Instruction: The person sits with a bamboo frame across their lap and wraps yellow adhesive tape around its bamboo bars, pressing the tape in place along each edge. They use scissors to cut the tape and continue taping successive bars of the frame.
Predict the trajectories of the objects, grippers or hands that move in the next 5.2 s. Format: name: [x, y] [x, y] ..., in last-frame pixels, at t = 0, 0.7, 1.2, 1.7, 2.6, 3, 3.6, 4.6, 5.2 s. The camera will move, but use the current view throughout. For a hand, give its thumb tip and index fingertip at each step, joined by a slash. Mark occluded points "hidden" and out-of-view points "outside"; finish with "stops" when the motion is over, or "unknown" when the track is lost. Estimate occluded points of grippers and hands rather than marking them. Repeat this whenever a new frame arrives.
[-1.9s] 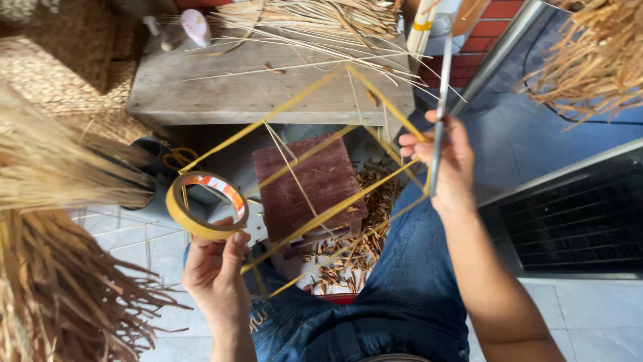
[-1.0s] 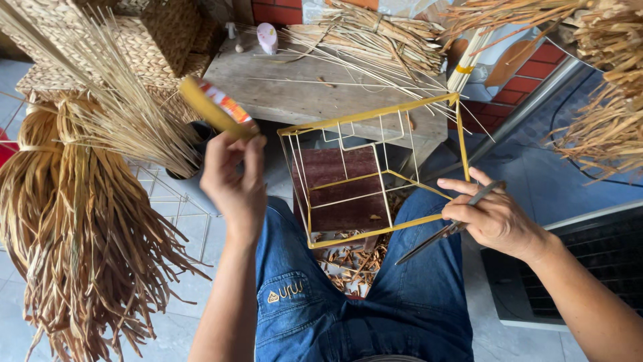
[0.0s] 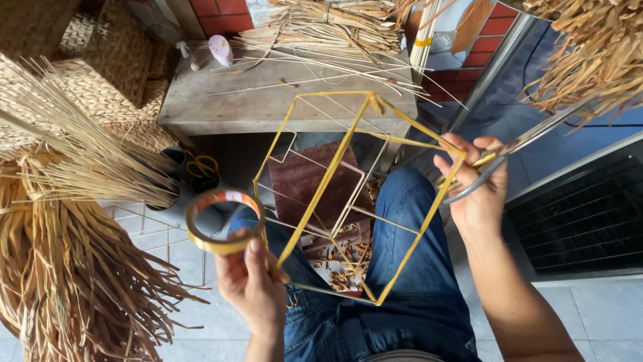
yellow tape roll: [225, 221] [258, 263] [273, 295] [273, 290] [231, 281] [403, 333] [372, 243] [458, 191] [436, 197]
yellow-taped bamboo frame: [347, 191] [344, 212] [363, 210] [357, 210] [344, 209] stops
large gray-handled scissors: [507, 151] [412, 115] [382, 104] [392, 108] stops
left hand: [253, 244]/[245, 231] [270, 291]/[267, 279] [288, 314]/[279, 305] [289, 308]/[282, 298] [255, 303]/[250, 293] outside [312, 239]/[309, 223] [326, 241]/[314, 238] [321, 247]/[330, 218]
right hand: [455, 163]/[478, 143] [393, 121]/[399, 99] [379, 109]/[386, 87] [405, 128]/[399, 124] [420, 211]/[437, 165] [437, 328]/[398, 293] [432, 253]/[399, 261] [462, 198]/[466, 179] [447, 197]/[444, 186]

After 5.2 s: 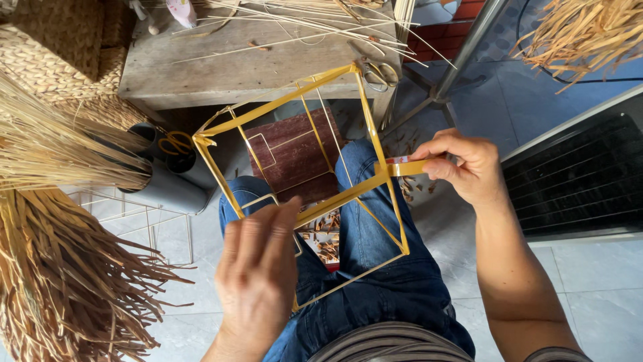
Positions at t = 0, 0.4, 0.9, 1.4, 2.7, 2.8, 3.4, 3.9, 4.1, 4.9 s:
yellow tape roll: [412, 166] [401, 168] [407, 175] [429, 166] [426, 152] [425, 159] [427, 160] [434, 162] [434, 158] [110, 180]
yellow-taped bamboo frame: [309, 181] [308, 179] [306, 176] [301, 174] [295, 177] [295, 177] [295, 177] [295, 177] [295, 177] [307, 183]
large gray-handled scissors: [374, 70] [374, 70] [374, 70] [374, 70] [402, 124] [442, 151] [432, 257] [418, 230] [418, 229] [413, 137]
left hand: [285, 229]/[291, 198] [311, 219]/[324, 193] [381, 188]/[373, 178] [413, 167]/[415, 144] [399, 155]/[395, 157] [399, 155]/[397, 158] [394, 175]/[407, 160] [398, 174]/[411, 164] [402, 169]/[411, 156] [147, 236]/[131, 219]
right hand: [424, 166]/[421, 154] [423, 166]/[416, 159] [426, 171]/[417, 169] [431, 170]/[420, 170] [397, 125]/[403, 106] [433, 171]/[425, 154] [432, 285]/[411, 232] [410, 253]/[403, 210] [408, 251]/[402, 211] [382, 172]/[391, 136]

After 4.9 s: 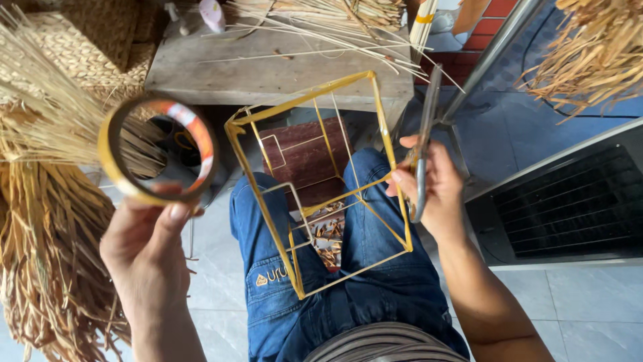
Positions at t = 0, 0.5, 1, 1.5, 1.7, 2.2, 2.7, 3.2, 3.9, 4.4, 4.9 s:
yellow tape roll: [159, 149] [172, 226] [207, 229] [353, 301] [351, 269] [344, 245] [353, 238] [444, 207] [421, 194] [410, 196] [405, 199]
yellow-taped bamboo frame: [321, 181] [338, 185] [322, 120] [318, 134] [318, 134] [318, 134] [318, 134] [318, 138] [315, 134] stops
large gray-handled scissors: [424, 146] [424, 239] [413, 137] [372, 277] [391, 270] [376, 256] [396, 229] [496, 209] [469, 198] [467, 200] [464, 199]
left hand: [183, 204]/[171, 187] [187, 259]/[180, 250] [215, 270]/[211, 259] [310, 325]/[319, 307] [285, 281]/[284, 255] [271, 237]/[260, 231] [293, 240]/[282, 237] [283, 242]/[273, 239] [292, 236]/[291, 226] [342, 237]/[353, 206] [394, 212]/[390, 208]
right hand: [394, 173]/[405, 141] [407, 249]/[416, 215] [398, 158]/[408, 134] [385, 306]/[373, 257] [392, 292]/[383, 251] [385, 269]/[383, 238] [394, 256]/[389, 223] [462, 222]/[479, 194] [436, 209]/[449, 184] [430, 209]/[440, 187] [427, 210]/[435, 190]

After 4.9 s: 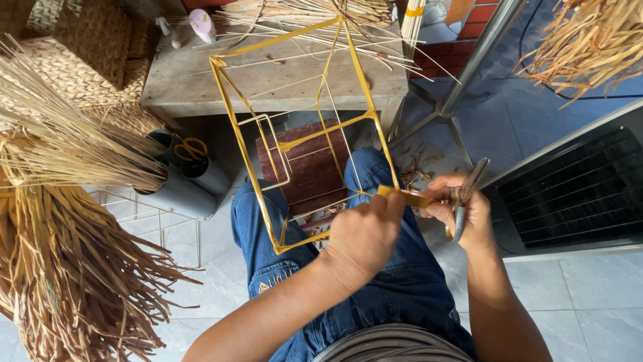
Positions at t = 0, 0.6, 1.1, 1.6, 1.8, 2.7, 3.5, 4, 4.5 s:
yellow tape roll: [407, 197] [434, 195] [441, 180] [451, 183] [451, 180] [431, 64] [281, 74] [178, 138] [206, 135]
yellow-taped bamboo frame: [306, 136] [304, 131] [299, 129] [299, 129] [299, 129] [312, 129] [333, 120] [327, 115] [332, 121]
large gray-handled scissors: [466, 196] [473, 207] [448, 259] [424, 251] [420, 244] [438, 211] [387, 178] [391, 139] [409, 105]
left hand: [395, 213]/[390, 209] [409, 202]/[407, 197] [412, 191]/[415, 182] [419, 199]/[431, 186] [420, 197]/[431, 185] [406, 115]/[410, 93] [290, 130]/[283, 113] [200, 162]/[192, 154] [205, 147]/[208, 140]
right hand: [429, 207]/[437, 186] [433, 210]/[450, 184] [426, 292]/[422, 243] [410, 275]/[399, 242] [404, 266]/[397, 233] [411, 199]/[425, 187] [370, 190]/[376, 178] [368, 147]/[374, 135] [372, 86]/[377, 89]

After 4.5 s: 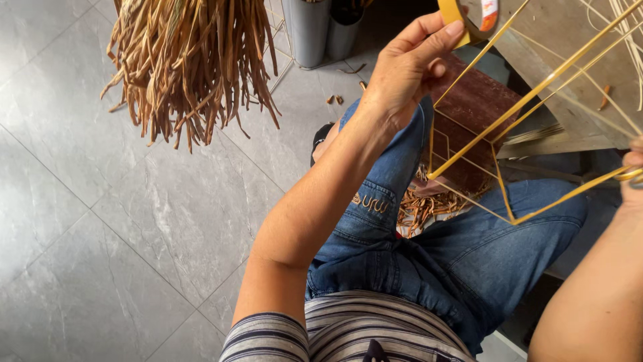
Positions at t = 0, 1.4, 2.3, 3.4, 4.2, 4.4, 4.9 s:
yellow tape roll: [469, 17] [461, 41] [449, 54] [552, 47] [575, 60] [578, 63] [504, 42]
yellow-taped bamboo frame: [532, 111] [490, 109] stops
large gray-handled scissors: [633, 177] [385, 229] [358, 299] [405, 275] stops
left hand: [455, 31]/[459, 22] [474, 59]/[470, 52] [456, 62]/[457, 57] [546, 67]/[541, 29] [528, 101]/[546, 85] [525, 108]/[545, 89] [494, 55]/[504, 44]
right hand: [626, 122]/[622, 129] [388, 211]/[383, 202] [366, 279]/[351, 265] [390, 273]/[392, 255] [393, 273]/[396, 255] stops

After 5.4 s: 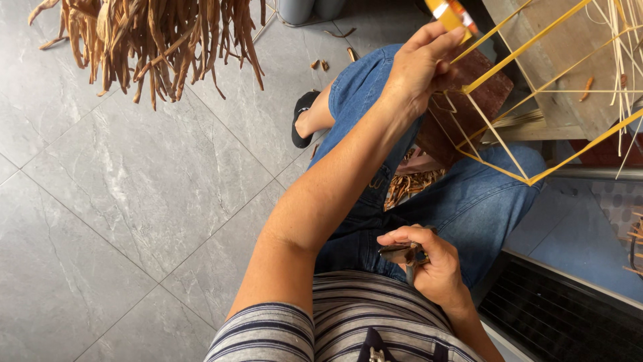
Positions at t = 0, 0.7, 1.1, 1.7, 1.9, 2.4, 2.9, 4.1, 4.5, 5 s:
yellow tape roll: [451, 15] [456, 24] [456, 26] [449, 30] [450, 31] [505, 25] [546, 69] [480, 189] [481, 169] [494, 189]
yellow-taped bamboo frame: [543, 85] [543, 85] [543, 85] [543, 85] [543, 85] [543, 85] [552, 105] [567, 106] stops
large gray-handled scissors: [405, 254] [365, 267] [353, 241] [344, 283] [360, 286] [528, 203] [534, 188] [514, 225] [522, 206] [548, 223]
left hand: [460, 30]/[460, 26] [449, 40]/[457, 30] [454, 42]/[458, 38] [444, 35]/[445, 38] [441, 31]/[437, 43] [475, 27]/[483, 27] [524, 118]/[535, 102] [443, 134]/[462, 123] [452, 116]/[462, 104] [449, 131]/[453, 118]
right hand: [390, 251]/[394, 235] [368, 243]/[362, 236] [360, 225]/[349, 211] [335, 270]/[334, 254] [354, 270]/[349, 257] [489, 190]/[519, 179] [504, 176]/[525, 178] [478, 218]/[495, 199] [485, 199]/[499, 182] [514, 225]/[528, 197]

